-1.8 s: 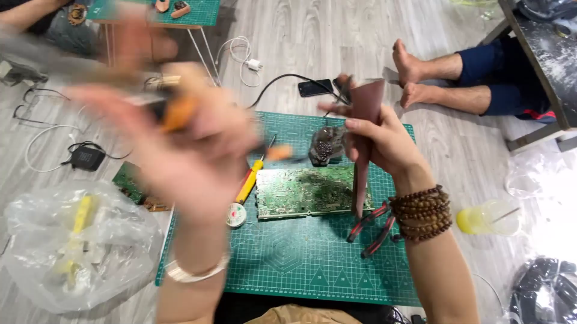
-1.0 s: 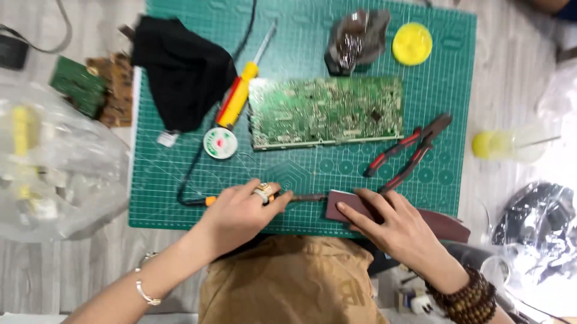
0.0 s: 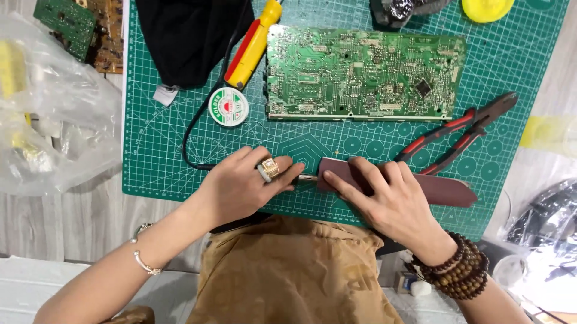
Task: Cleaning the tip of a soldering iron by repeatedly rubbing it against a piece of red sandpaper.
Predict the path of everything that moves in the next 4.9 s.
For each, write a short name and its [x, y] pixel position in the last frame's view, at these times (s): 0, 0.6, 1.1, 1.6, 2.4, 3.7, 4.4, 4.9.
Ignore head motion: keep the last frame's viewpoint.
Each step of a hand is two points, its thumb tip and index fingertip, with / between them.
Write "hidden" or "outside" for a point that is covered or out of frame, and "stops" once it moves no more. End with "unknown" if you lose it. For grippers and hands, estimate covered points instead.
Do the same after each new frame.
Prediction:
soldering iron with orange and black handle: [290, 177] [287, 187] [287, 190] [289, 190] [283, 191] [286, 186] [285, 197] [285, 201]
strip of dark red sandpaper: [397, 184] [394, 194] [378, 194] [395, 205] [380, 198] [441, 190] [386, 207] [373, 204]
left hand: [299, 183]/[294, 166] [296, 192]/[293, 173] [297, 195]/[287, 176] [297, 197]/[296, 172] [295, 194]/[300, 168] [294, 194]/[295, 163] [284, 197]/[289, 178] [284, 195]/[289, 179]
right hand: [341, 187]/[327, 169] [344, 200]/[329, 184] [340, 196]/[311, 184] [361, 204]/[328, 190] [343, 200]/[311, 185] [428, 191]/[425, 159] [332, 234]/[318, 194] [332, 221]/[307, 191]

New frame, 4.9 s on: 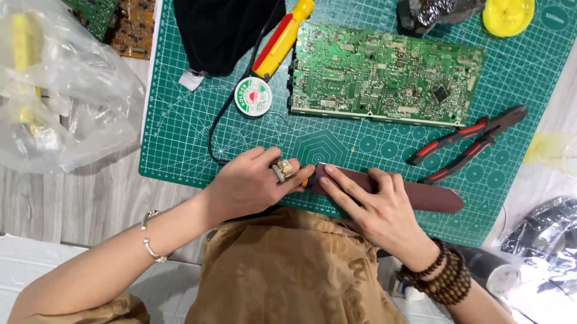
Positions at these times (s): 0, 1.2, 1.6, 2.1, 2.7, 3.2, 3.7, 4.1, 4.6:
strip of dark red sandpaper: [389, 191] [398, 194] [396, 197] [404, 202] [397, 197] [398, 199] [391, 198] [392, 196] [400, 199]
left hand: [303, 176]/[310, 160] [304, 186]/[309, 160] [309, 189]/[309, 171] [309, 186]/[313, 169] [307, 186]/[310, 169] [307, 184]/[310, 166] [310, 185]/[309, 168] [312, 186]/[311, 167] [314, 177]/[315, 152]
right hand: [345, 205]/[324, 173] [353, 203]/[332, 179] [351, 205]/[328, 182] [361, 207]/[337, 182] [355, 203]/[328, 179] [350, 203]/[329, 181] [336, 205]/[320, 182] [338, 203]/[324, 183] [342, 206]/[334, 183]

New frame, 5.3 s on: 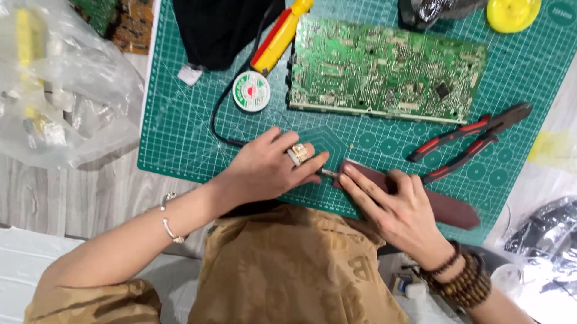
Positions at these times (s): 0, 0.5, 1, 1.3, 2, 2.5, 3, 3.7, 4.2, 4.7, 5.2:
strip of dark red sandpaper: [408, 196] [401, 190] [413, 195] [406, 189] [418, 194] [425, 201] [413, 195] [401, 188] [407, 199] [405, 196] [401, 193]
left hand: [321, 176]/[327, 149] [320, 173]/[325, 146] [321, 171]/[325, 143] [321, 171]/[326, 142] [325, 175]/[329, 146] [303, 167]/[323, 155] [307, 166]/[322, 158] [309, 169]/[329, 156] stops
right hand: [356, 205]/[344, 170] [343, 205]/[338, 163] [369, 194]/[347, 165] [349, 195]/[339, 159] [380, 193]/[352, 170] [396, 208]/[367, 182] [374, 200]/[349, 176] [360, 194]/[333, 167] [376, 203]/[350, 178] [369, 196]/[346, 174] [356, 196]/[339, 170]

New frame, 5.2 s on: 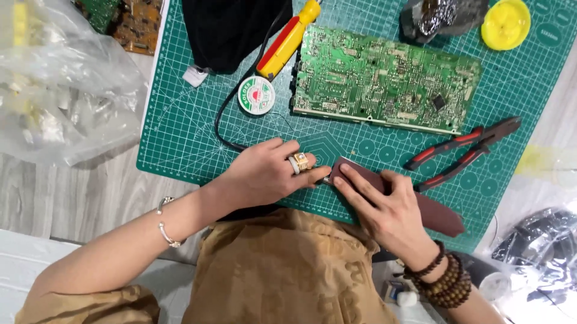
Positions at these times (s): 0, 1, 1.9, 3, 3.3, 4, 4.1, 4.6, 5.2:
strip of dark red sandpaper: [398, 199] [408, 207] [416, 205] [409, 199] [404, 198] [406, 195] [413, 201] [403, 190] [431, 205]
left hand: [309, 178]/[330, 162] [312, 182]/[328, 163] [325, 182]/[326, 152] [322, 181]/[326, 151] [324, 183]/[326, 153] [324, 181]/[328, 151] [324, 181]/[327, 153] [325, 182]/[329, 152] [330, 180]/[330, 152]
right hand: [353, 202]/[338, 176] [370, 207]/[352, 185] [374, 201]/[355, 186] [373, 196]/[346, 178] [366, 196]/[341, 175] [355, 191]/[341, 176] [361, 196]/[349, 181] [345, 185]/[334, 167] [388, 199]/[372, 185]

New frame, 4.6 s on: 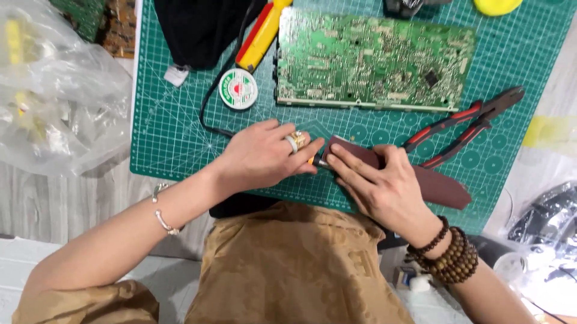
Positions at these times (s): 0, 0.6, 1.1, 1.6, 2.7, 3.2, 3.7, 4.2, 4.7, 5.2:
soldering iron with orange and black handle: [311, 159] [313, 158] [314, 158] [315, 163] [298, 153] stops
strip of dark red sandpaper: [398, 175] [429, 189] [431, 198] [414, 188] [421, 191] [427, 190] [408, 185] [428, 192] [416, 193] [419, 194]
left hand: [318, 171]/[320, 140] [322, 168]/[321, 139] [323, 163]/[326, 134] [324, 163]/[331, 133] [305, 145]/[293, 138] [305, 139]/[291, 134] [300, 143]/[287, 135] stops
right hand: [339, 173]/[326, 155] [385, 185]/[366, 172] [385, 182]/[363, 166] [369, 181]/[339, 154] [367, 190]/[355, 162] [373, 188]/[361, 161] [354, 184]/[341, 158] [366, 192]/[359, 162] [366, 195]/[354, 167] [362, 197]/[355, 167]

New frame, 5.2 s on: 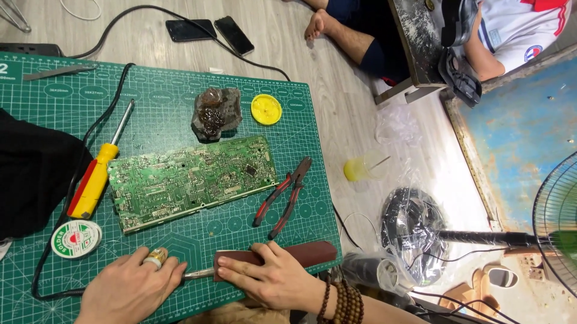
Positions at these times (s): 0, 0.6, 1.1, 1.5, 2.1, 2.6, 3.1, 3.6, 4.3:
soldering iron with orange and black handle: [175, 276] [183, 277] [184, 274] [186, 275] [180, 283] [178, 272] [174, 278] [183, 280] [184, 284]
strip of dark red sandpaper: [277, 259] [274, 257] [261, 256] [272, 259] [262, 263] [284, 260] [278, 264] [269, 261] [272, 262]
left hand: [177, 269]/[163, 267] [191, 261]/[175, 265] [188, 260]/[169, 269] [192, 259]/[171, 269] [185, 268]/[174, 268] [173, 269]/[174, 256] [179, 268]/[162, 271] [189, 263]/[169, 272] [186, 263]/[165, 279]
right hand: [240, 287]/[220, 266] [233, 284]/[215, 263] [214, 292]/[201, 263] [226, 288]/[216, 258] [213, 299]/[199, 270] [239, 288]/[226, 264] [232, 296]/[218, 271] [229, 290]/[210, 271] [238, 288]/[219, 271]

